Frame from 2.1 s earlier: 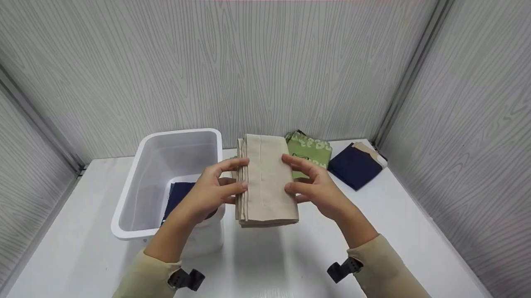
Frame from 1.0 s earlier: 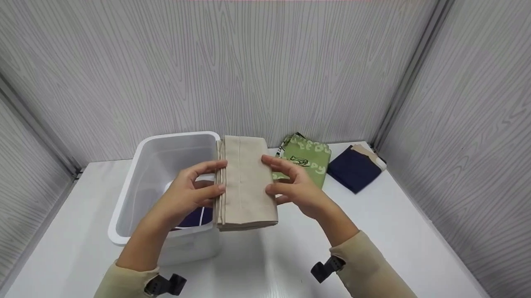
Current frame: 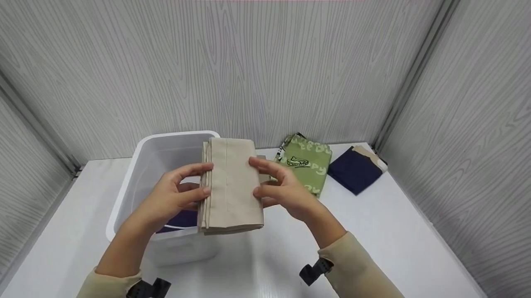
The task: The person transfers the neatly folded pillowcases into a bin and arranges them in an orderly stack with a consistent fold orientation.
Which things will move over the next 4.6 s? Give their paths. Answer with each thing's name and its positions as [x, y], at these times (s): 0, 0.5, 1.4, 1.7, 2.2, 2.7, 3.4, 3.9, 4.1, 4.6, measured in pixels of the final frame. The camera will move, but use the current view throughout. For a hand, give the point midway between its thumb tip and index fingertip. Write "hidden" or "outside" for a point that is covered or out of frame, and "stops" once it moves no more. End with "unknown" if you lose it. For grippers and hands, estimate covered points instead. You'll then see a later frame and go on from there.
folded beige pillowcase: [231, 185] [226, 188] [217, 184] [214, 184] [208, 183] [203, 183] [195, 182] stops
left hand: [210, 175] [207, 176] [197, 172] [194, 173] [188, 172] [184, 173] [176, 172] [169, 173] [171, 173] [172, 170]
right hand: [248, 172] [244, 176] [235, 172] [231, 172] [225, 171] [220, 171] [212, 170] [206, 170] [206, 171] [207, 166]

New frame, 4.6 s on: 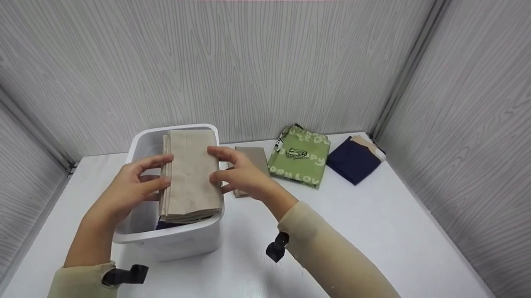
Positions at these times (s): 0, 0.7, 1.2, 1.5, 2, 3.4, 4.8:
folded beige pillowcase: [191, 175] [183, 175] [183, 175] [183, 175] [182, 174] [176, 177] [177, 178]
right hand: [205, 160] [198, 160] [195, 161] [195, 161] [195, 160] [191, 160] [191, 160]

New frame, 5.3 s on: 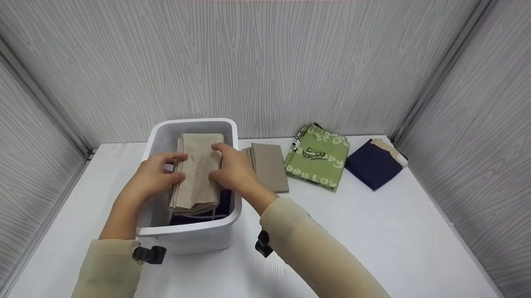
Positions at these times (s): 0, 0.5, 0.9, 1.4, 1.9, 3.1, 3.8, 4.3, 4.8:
folded beige pillowcase: [197, 174] [209, 193] stops
folded beige pillowcase: [268, 168] [268, 168] [268, 168] [268, 168] [268, 168] [268, 171] [274, 189] [270, 191] [267, 191]
left hand: [183, 161] [180, 164] [180, 161] [205, 156] [283, 193] [269, 201] [277, 225] [259, 210] [256, 207]
right hand: [211, 156] [214, 152] [224, 147] [253, 148] [282, 166] [278, 197] [289, 215] [270, 209] [261, 216]

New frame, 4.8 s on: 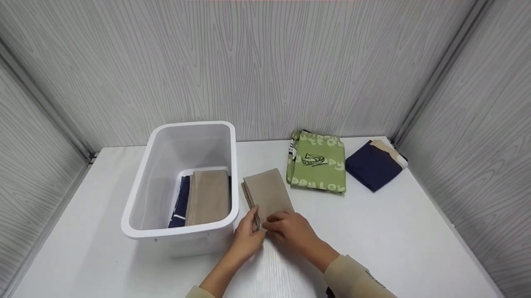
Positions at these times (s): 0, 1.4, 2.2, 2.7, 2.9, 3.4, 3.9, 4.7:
folded beige pillowcase: [269, 197] [267, 204] [270, 205] [279, 211] [281, 214] [290, 217] [294, 219] [296, 224]
left hand: [258, 213] [263, 230] [255, 205] [256, 204] [256, 203] [262, 201] [265, 200] [273, 201]
right hand: [262, 222] [263, 181] [288, 192] [296, 200] [298, 207] [305, 212] [309, 216] [304, 208]

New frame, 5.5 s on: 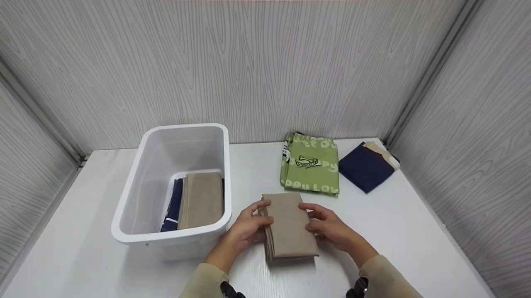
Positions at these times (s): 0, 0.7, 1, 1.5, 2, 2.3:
folded beige pillowcase: [290, 226] [296, 220] [300, 216] [303, 209] [302, 199] hidden
left hand: [269, 207] [277, 201] [280, 198] [282, 190] [280, 179] unknown
right hand: [298, 212] [307, 206] [311, 202] [315, 194] [314, 182] unknown

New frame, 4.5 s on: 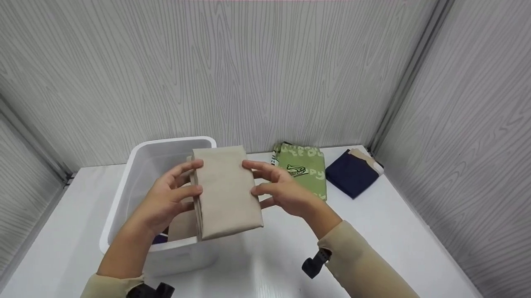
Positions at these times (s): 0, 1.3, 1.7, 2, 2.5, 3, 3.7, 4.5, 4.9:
folded beige pillowcase: [226, 192] [193, 192] [186, 194] [181, 194] [176, 194] [175, 193] [173, 193] [182, 213] [182, 213]
left hand: [200, 172] [169, 174] [164, 174] [159, 175] [156, 176] [158, 175] [160, 177] [155, 174] [156, 171]
right hand: [244, 175] [212, 174] [205, 175] [200, 175] [193, 176] [190, 176] [189, 175] [192, 174] [201, 167]

